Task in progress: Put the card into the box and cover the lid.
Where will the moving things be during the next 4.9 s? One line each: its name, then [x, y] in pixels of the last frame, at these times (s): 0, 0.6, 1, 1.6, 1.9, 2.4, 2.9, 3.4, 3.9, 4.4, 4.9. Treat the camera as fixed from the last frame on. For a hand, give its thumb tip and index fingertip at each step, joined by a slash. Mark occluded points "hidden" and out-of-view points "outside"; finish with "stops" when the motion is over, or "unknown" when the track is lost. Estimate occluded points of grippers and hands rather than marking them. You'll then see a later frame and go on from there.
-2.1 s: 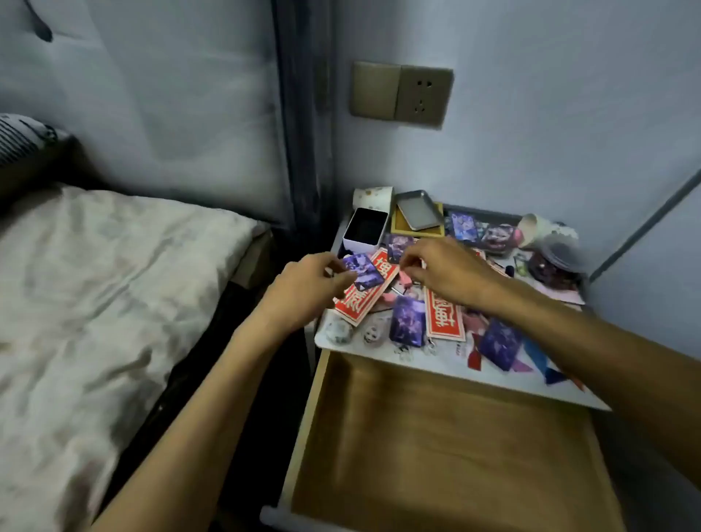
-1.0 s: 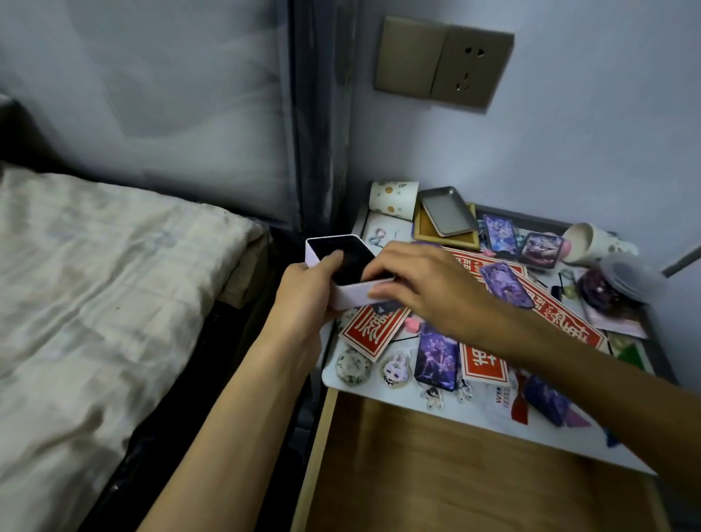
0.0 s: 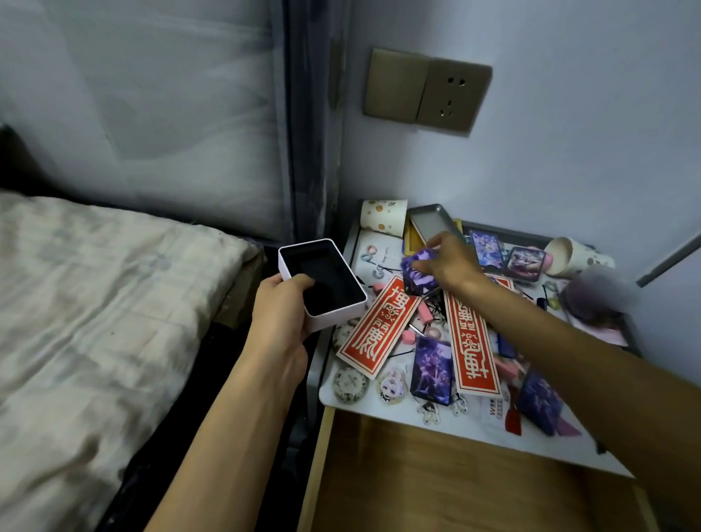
white tin box: [323, 283] [332, 282] [366, 289] [383, 298] [395, 296] [393, 290] [399, 286] [398, 286] [391, 287] [426, 311] [412, 311]
purple and white character card: [419, 272] [410, 264] [423, 253] [396, 279] [389, 282] [385, 283] [390, 280] [388, 282] [381, 283] hidden hidden
purple and pink character card: [411, 270] [397, 269] [385, 268] [374, 298] hidden hidden hidden hidden hidden hidden hidden
pink character card: [525, 263] [525, 263] [525, 263] [525, 263] [525, 263] [525, 263] [520, 260] [488, 243] [502, 225] [455, 281] [427, 281]
blue-violet character card: [487, 249] [487, 249] [487, 249] [487, 249] [487, 249] [487, 249] [487, 249] [487, 249] [487, 239] [425, 298] [403, 298]
left hand: [312, 282]/[321, 268] [321, 276]/[326, 268] [351, 271]/[361, 269] [376, 279]/[385, 275] [383, 279]/[390, 276] [387, 279]/[388, 276] [391, 275]/[387, 274] [388, 276]/[393, 274] [378, 272]/[383, 272] [407, 290]/[405, 289] [402, 292]/[394, 284]
right hand: [410, 265]/[425, 253] [408, 268]/[423, 259] [415, 253]/[415, 245] [405, 255]/[405, 267] [392, 268]/[398, 272] [470, 236]/[479, 239] [525, 261]/[534, 243] [478, 249]/[503, 238] [505, 228]/[520, 214] [445, 281]/[450, 257] [428, 276]/[429, 260]

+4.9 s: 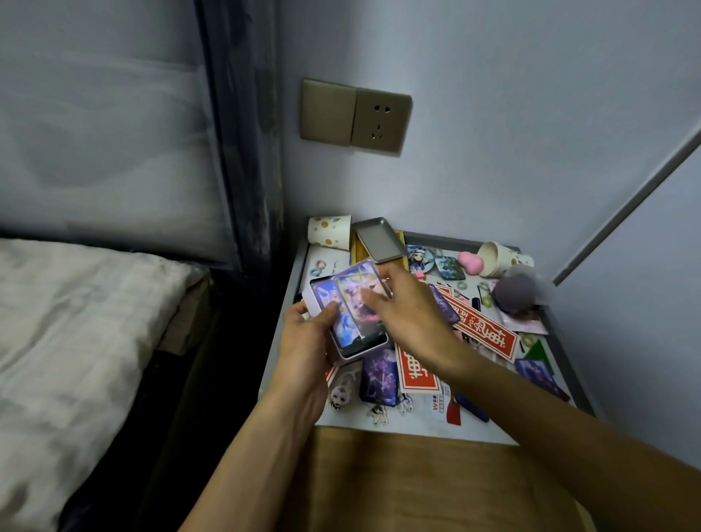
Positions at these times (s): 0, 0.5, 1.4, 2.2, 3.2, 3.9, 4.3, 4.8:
white tin box: [346, 321] [341, 317] [350, 328] [335, 318] [319, 314] [328, 316] [359, 326] [355, 328]
pink character card: [364, 292] [347, 308] [345, 325] [335, 318] [316, 323] [331, 323] hidden hidden
lilac character card: [444, 304] [444, 304] [444, 304] [429, 300] [384, 366] [427, 271] [379, 283] [370, 297]
dark purple character card: [379, 377] [379, 377] [379, 377] [379, 377] [379, 377] [393, 298] [362, 322] [353, 328]
left hand: [340, 304]/[334, 297] [339, 301]/[348, 296] [337, 301]/[343, 304] [322, 302]/[330, 307] [309, 300]/[319, 305] [317, 300]/[329, 304] [349, 304]/[353, 307] [349, 309]/[358, 304]
right hand: [364, 287]/[365, 272] [350, 293]/[361, 284] [342, 332]/[321, 278] [416, 316]/[442, 296] [380, 388]/[385, 338] [411, 278]/[413, 270] [367, 292]/[370, 280] [378, 281]/[367, 276]

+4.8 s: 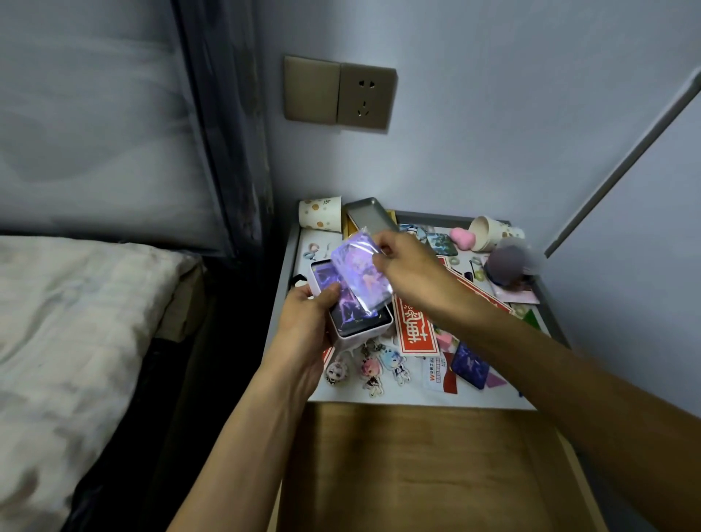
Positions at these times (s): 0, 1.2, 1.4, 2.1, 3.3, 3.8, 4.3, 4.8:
white tin box: [350, 305] [342, 305] [344, 307] [380, 313] [376, 314] [379, 317] [400, 333] [380, 318]
lilac character card: [363, 272] [344, 294] [346, 296] [380, 308] [377, 310] [381, 313] hidden hidden
purple and black character card: [533, 354] [533, 354] [533, 354] [531, 350] [477, 353] [484, 283] [412, 285] [418, 294]
dark blue character card: [471, 365] [471, 365] [471, 365] [471, 365] [471, 365] [462, 321] [405, 330] [382, 313]
left hand: [343, 286]/[352, 282] [341, 285]/[352, 287] [344, 284]/[355, 287] [377, 299]/[376, 301] [373, 300]/[369, 300] [379, 302]/[376, 297] [394, 312]/[392, 310] [377, 304]/[373, 300]
right hand: [371, 258]/[360, 254] [336, 313]/[337, 258] [338, 315]/[340, 261] [518, 344]/[538, 340] [465, 357]/[475, 335] [463, 280]/[460, 270] [396, 290]/[394, 273] [411, 274]/[416, 299]

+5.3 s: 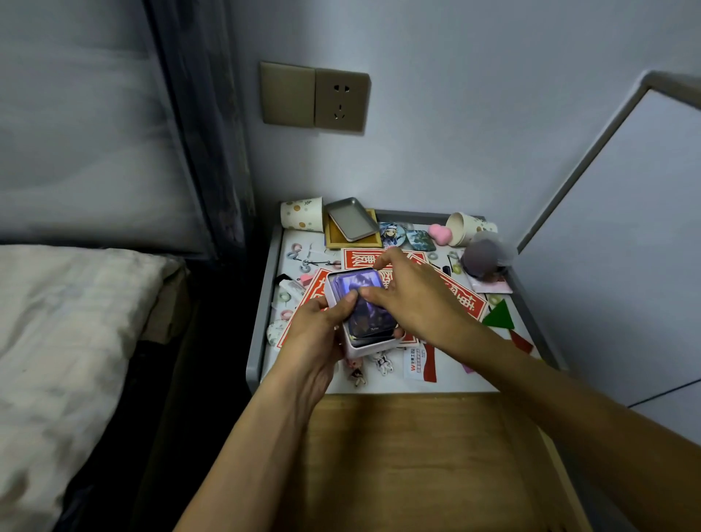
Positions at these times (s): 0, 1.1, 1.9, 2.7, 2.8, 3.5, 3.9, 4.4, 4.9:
white tin box: [363, 314] [357, 314] [350, 310] [338, 308] [336, 308] [338, 308] [325, 307] [306, 298] [284, 287]
purple and black character card: [365, 305] [357, 306] [349, 304] [334, 302] [332, 302] [334, 300] [319, 299] [301, 288] [273, 276]
left hand: [359, 297]/[361, 300] [352, 290]/[353, 298] [329, 279]/[347, 287] [309, 274]/[341, 275] [307, 274]/[340, 276] [308, 271]/[337, 280] [299, 270]/[327, 276] [299, 271]/[311, 275] [271, 268]/[287, 273]
right hand: [360, 285]/[372, 264] [362, 329]/[349, 267] [353, 332]/[340, 263] [342, 330]/[327, 266] [338, 331]/[323, 268] [341, 326]/[325, 264] [333, 327]/[313, 263] [317, 317]/[292, 255] [335, 225]/[353, 226]

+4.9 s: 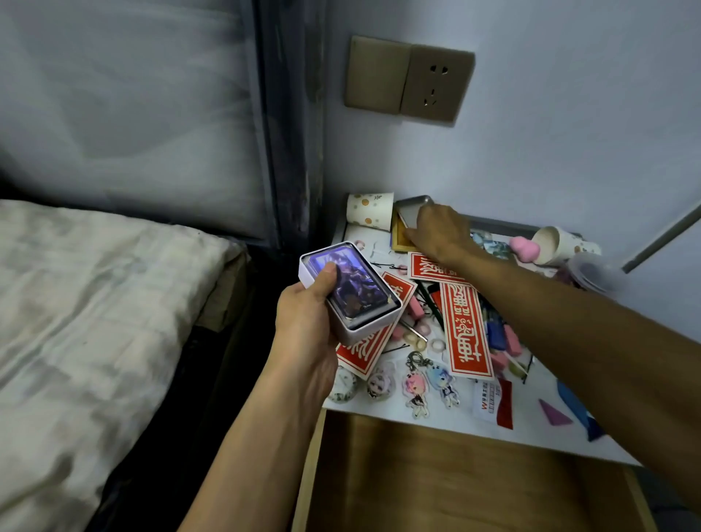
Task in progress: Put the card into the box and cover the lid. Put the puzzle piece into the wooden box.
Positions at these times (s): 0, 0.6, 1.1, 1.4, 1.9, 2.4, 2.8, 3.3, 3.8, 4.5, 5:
white tin box: [350, 292] [385, 307] [465, 364] [482, 373] [520, 404] [515, 406] [514, 405] [503, 378] [482, 428] [453, 510] [406, 487]
tin lid with picture: [415, 212] [476, 231] [516, 347] [512, 364] [538, 383] [518, 388] [516, 387] [502, 365] [483, 418] [455, 489] [407, 474]
purple and black character card: [350, 284] [385, 299] [456, 350] [463, 350] hidden hidden hidden hidden hidden hidden hidden
left hand: [339, 269]/[354, 275] [374, 283]/[388, 286] [462, 330]/[463, 329] [478, 341]/[481, 338] [500, 346]/[518, 345] [501, 353]/[513, 354] [502, 362]/[504, 351] [469, 344]/[488, 342] [465, 340]/[435, 381] [441, 448]/[413, 467] [312, 450]/[307, 461]
right hand: [405, 226]/[425, 229] [496, 208]/[494, 227] [545, 342]/[532, 333] [503, 367]/[508, 332] [513, 402]/[521, 349] [489, 402]/[525, 338] [488, 405]/[526, 333] [516, 393]/[498, 379] [510, 421]/[493, 395] [481, 503]/[457, 480] [421, 478]/[420, 467]

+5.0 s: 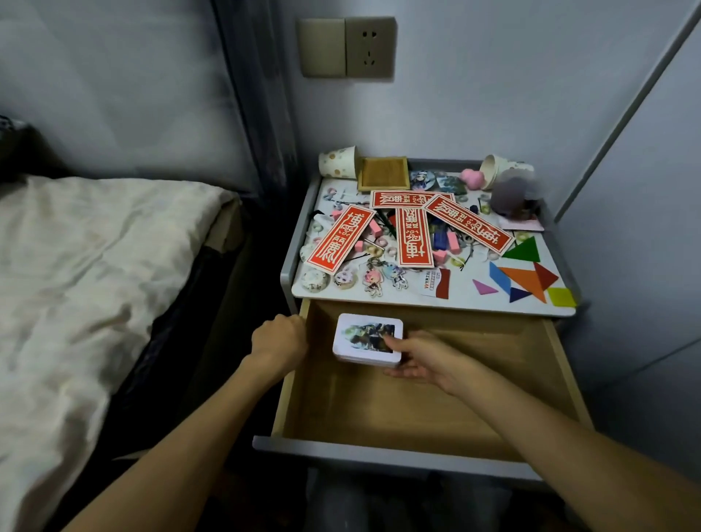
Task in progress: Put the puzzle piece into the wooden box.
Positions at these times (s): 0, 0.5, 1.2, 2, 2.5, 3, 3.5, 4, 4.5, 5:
white tin box: [367, 344] [339, 345] [339, 346] [331, 322] stops
tin lid with picture: [368, 337] [339, 338] [339, 339] [331, 320] stops
square wooden tray: [383, 173] [383, 173] [383, 173] [383, 173] [382, 175] [391, 154] [428, 248] [436, 261] [433, 255] [424, 251]
orange triangle puzzle piece: [526, 281] [526, 281] [526, 281] [526, 281] [526, 281] [526, 281] [526, 281] [521, 280] [544, 247] [522, 257]
left hand: [299, 332]/[297, 341] [292, 332]/[290, 332] [295, 329]/[290, 331] [326, 213]/[332, 218] [324, 208]/[330, 211] [333, 201]/[341, 203] [426, 261]/[426, 259] [430, 270]/[427, 264] [427, 264]/[428, 259] [418, 260]/[418, 253]
right hand: [380, 340]/[383, 341] [349, 342]/[357, 342] [350, 345]/[361, 346] [398, 179]/[405, 186] [402, 175]/[407, 178] [420, 158]/[416, 157] [454, 267]/[458, 247] [512, 279]/[518, 263] [534, 236]/[540, 235] [510, 243]/[528, 242]

